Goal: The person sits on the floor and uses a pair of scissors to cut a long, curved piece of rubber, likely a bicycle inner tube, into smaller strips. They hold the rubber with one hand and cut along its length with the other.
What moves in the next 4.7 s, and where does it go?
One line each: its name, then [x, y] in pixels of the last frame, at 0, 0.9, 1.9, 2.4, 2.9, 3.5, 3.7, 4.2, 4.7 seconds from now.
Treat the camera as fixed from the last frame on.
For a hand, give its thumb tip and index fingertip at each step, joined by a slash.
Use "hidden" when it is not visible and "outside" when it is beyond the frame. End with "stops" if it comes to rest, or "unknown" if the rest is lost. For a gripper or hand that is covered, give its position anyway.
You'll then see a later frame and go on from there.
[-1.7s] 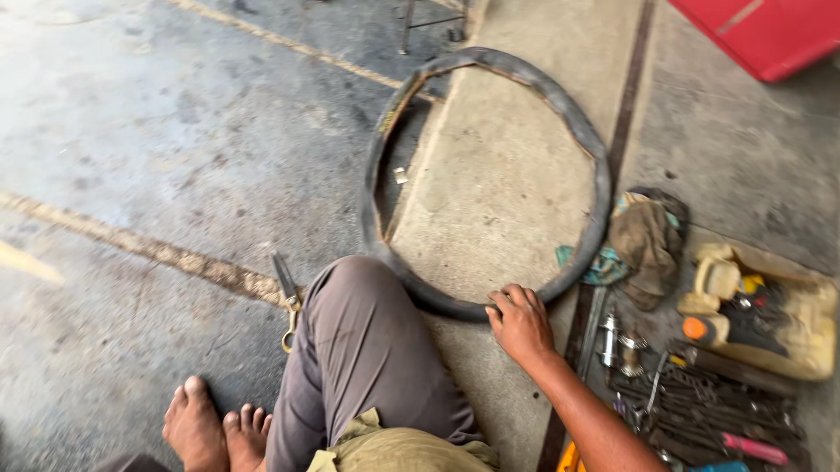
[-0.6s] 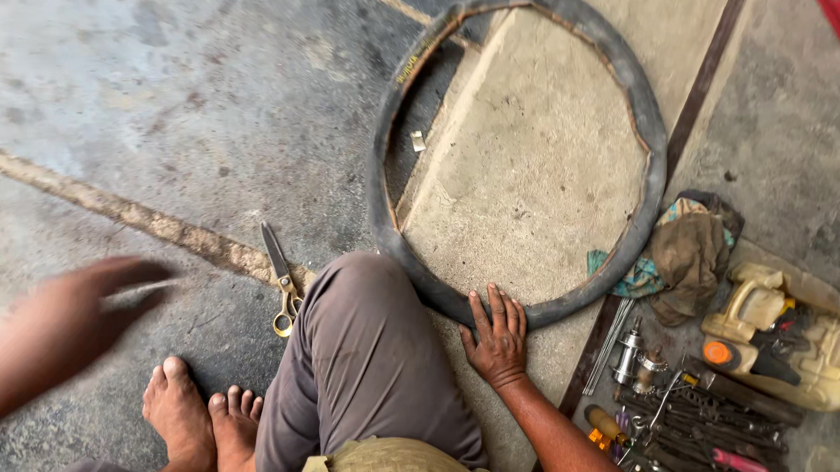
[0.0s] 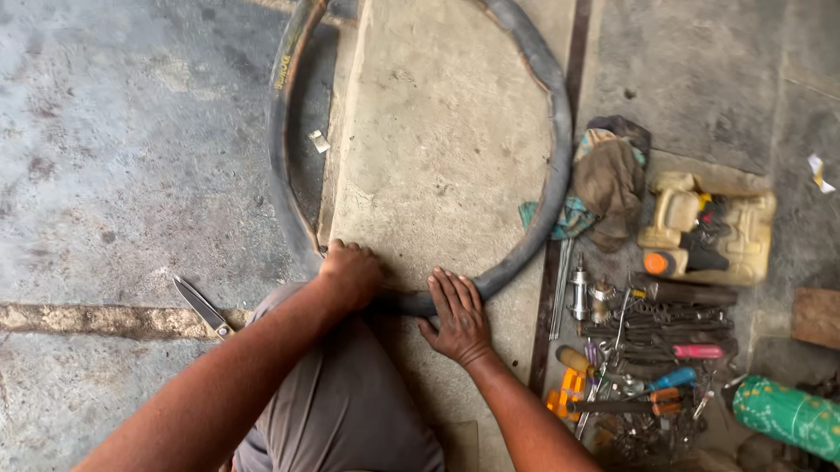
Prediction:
black rubber bicycle inner tube: [505, 13] [334, 139] outside outside outside outside outside outside outside
left hand: [372, 298]/[375, 278] [237, 424]/[256, 384] outside outside outside outside outside outside outside
right hand: [420, 320]/[434, 277] [437, 300]/[429, 261] outside/[80, 447] outside/[45, 456] outside/[63, 456] outside/[69, 468] outside/[132, 446] outside outside/[128, 442]

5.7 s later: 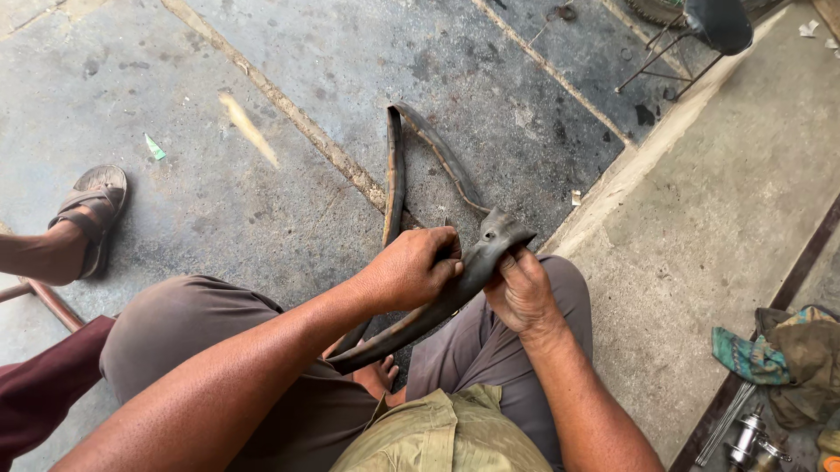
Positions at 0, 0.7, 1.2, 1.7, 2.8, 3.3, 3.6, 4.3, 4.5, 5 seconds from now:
black rubber bicycle inner tube: [396, 111] [398, 115] [395, 116] [396, 121] [416, 132] [409, 131] [411, 128] [406, 133] [402, 129] [400, 130]
left hand: [458, 269]/[450, 258] [464, 272]/[443, 274] [465, 285]/[441, 279] [466, 285]/[450, 279] [413, 293]/[420, 266] [473, 308]/[473, 296] [464, 301]/[463, 278] [397, 308]/[402, 264] [456, 274]/[454, 252] [422, 234]/[414, 231]
right hand: [501, 247]/[486, 239] [484, 266]/[469, 250] [479, 279]/[469, 264] [485, 271]/[477, 259] [702, 212]/[681, 205] [602, 201]/[578, 203] [595, 206]/[574, 207] [509, 228]/[506, 211] [500, 228]/[494, 210] [445, 277]/[444, 254]

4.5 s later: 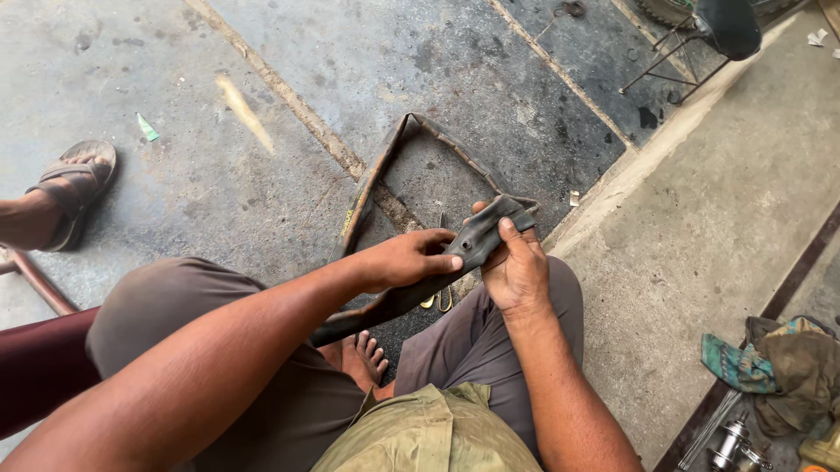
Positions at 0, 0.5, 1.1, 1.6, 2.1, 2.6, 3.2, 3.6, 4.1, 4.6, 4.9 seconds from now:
black rubber bicycle inner tube: [409, 118] [407, 119] [406, 94] [421, 102] [427, 107] [443, 130] [500, 158] [510, 149] stops
brass-handled scissors: [441, 286] [441, 286] [436, 241] [444, 227] [451, 308] [699, 303] [743, 408] [631, 471] [641, 384] [628, 380] [631, 380]
left hand: [460, 266]/[459, 245] [428, 225]/[419, 222] [423, 223]/[414, 228] [424, 230]/[411, 231] [420, 216]/[413, 215] [490, 304]/[481, 290] [533, 335]/[520, 318] [534, 330]/[533, 327] [536, 351]/[546, 332] [549, 336]/[546, 332] [550, 333]/[546, 328]
right hand: [506, 221]/[501, 203] [448, 269]/[448, 246] [439, 268]/[455, 266] [430, 269]/[447, 262] [426, 329]/[421, 332] [562, 244]/[558, 241] [636, 388]/[638, 377] outside [564, 433]/[545, 405] [555, 438]/[553, 406] [557, 433]/[553, 408]

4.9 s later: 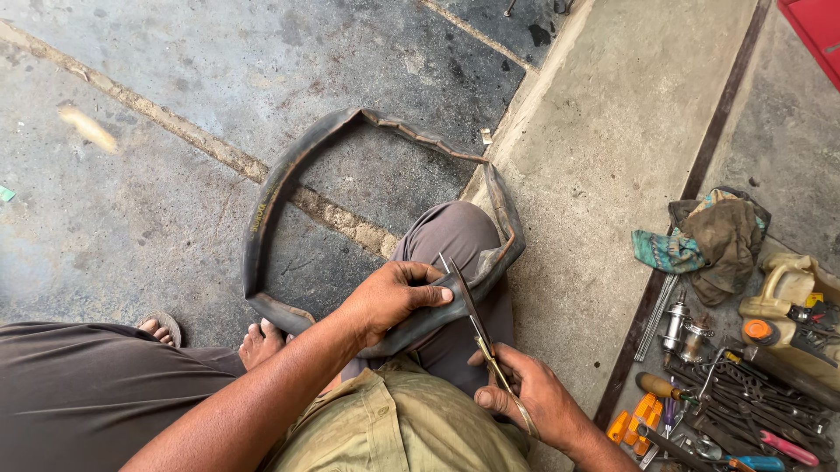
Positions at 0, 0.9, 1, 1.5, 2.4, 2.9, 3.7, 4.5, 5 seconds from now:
black rubber bicycle inner tube: [360, 114] [360, 113] [359, 114] [364, 116] [338, 105] [319, 106] [323, 100] [334, 104] [344, 102]
brass-handled scissors: [483, 344] [476, 345] [476, 345] [476, 341] [536, 294] [494, 349] [495, 354] [487, 342] [577, 286]
small black rubber piece: hidden hidden hidden hidden hidden hidden hidden [493, 290] [570, 227]
left hand: [449, 296]/[450, 291] [450, 311]/[452, 306] [448, 308]/[450, 302] [451, 319]/[452, 315] [451, 288]/[450, 280] [469, 303]/[468, 294] [462, 286]/[464, 290] [467, 315]/[466, 311] [433, 262]/[432, 256]
right hand: [472, 394]/[476, 365] [465, 391]/[472, 370] [467, 388]/[478, 378] [466, 383]/[479, 372] [504, 332]/[514, 306] [477, 400]/[488, 363] [485, 390]/[496, 388] [474, 380]/[493, 373] [548, 311]/[568, 307]

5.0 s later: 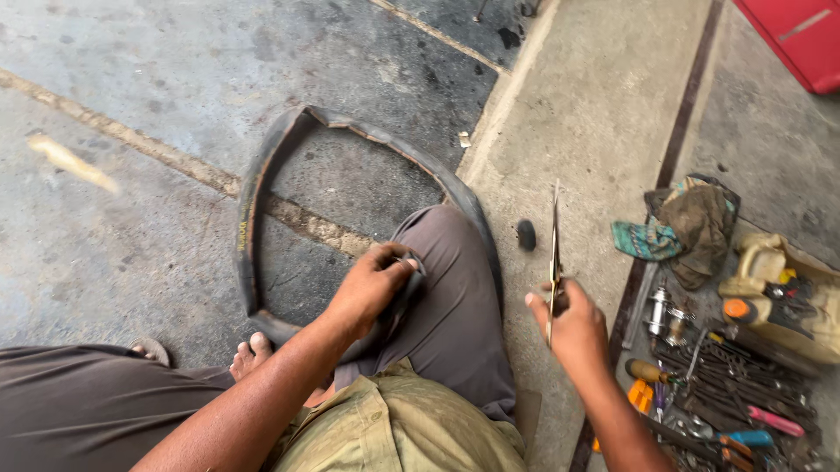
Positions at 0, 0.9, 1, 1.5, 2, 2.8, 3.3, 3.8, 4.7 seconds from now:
black rubber bicycle inner tube: [308, 114] [304, 122] [299, 122] [273, 121] [192, 73] [269, 106] [324, 124] [252, 109] [202, 110]
brass-handled scissors: [554, 275] [558, 324] [558, 324] [558, 324] [558, 324] [558, 324] [587, 332] [569, 318] [574, 314]
left hand: [411, 265]/[411, 259] [380, 326]/[371, 303] [331, 324]/[328, 312] [230, 177]/[207, 179] [308, 240]/[308, 271] [335, 307]/[331, 263] [364, 312]/[364, 270] [339, 287]/[335, 287] [305, 284]/[331, 295]
right hand: [529, 303]/[548, 297] [512, 277]/[507, 278] [511, 276]/[512, 267] [510, 240]/[503, 226] [400, 230]/[389, 230] [515, 323]/[504, 308] [563, 360]/[564, 344] [573, 349]/[588, 330] [562, 344]/[575, 333]

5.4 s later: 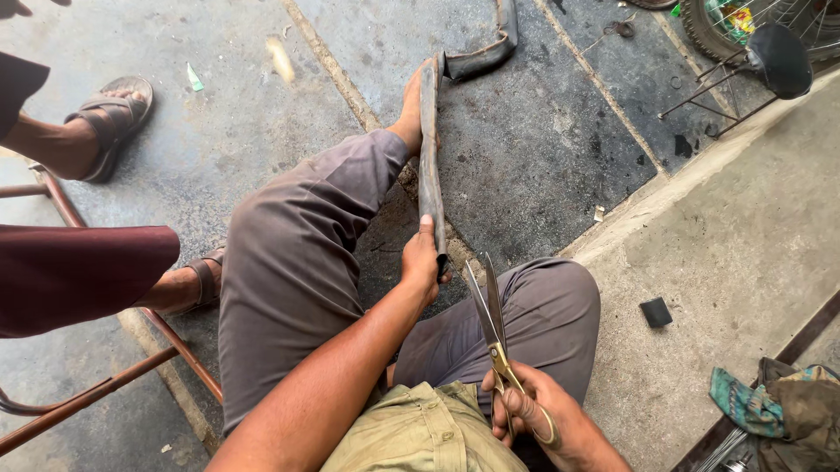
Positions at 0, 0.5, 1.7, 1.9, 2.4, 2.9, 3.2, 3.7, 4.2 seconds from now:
black rubber bicycle inner tube: [434, 66] [432, 59] [432, 50] [429, 50] [434, 50] [434, 55] [437, 52] [433, 59] [438, 46]
brass-handled scissors: [497, 351] [476, 321] [462, 298] [462, 277] [460, 267] [454, 255] [451, 244] [446, 249] [445, 239]
left hand: [425, 216]/[441, 240] [434, 215]/[451, 238] [437, 226]/[454, 253] [442, 234]/[452, 259] [440, 234]/[452, 261] [435, 238]/[448, 266] [433, 236]/[446, 265] [413, 170]/[431, 189] [422, 184]/[432, 206]
right hand: [508, 389]/[486, 386] [491, 341]/[465, 353] [448, 321]/[457, 333] [452, 299]/[452, 311] [445, 285]/[449, 298] [440, 276]/[446, 289] [437, 269]/[441, 277] [432, 275]/[433, 281] [428, 260]/[430, 273]

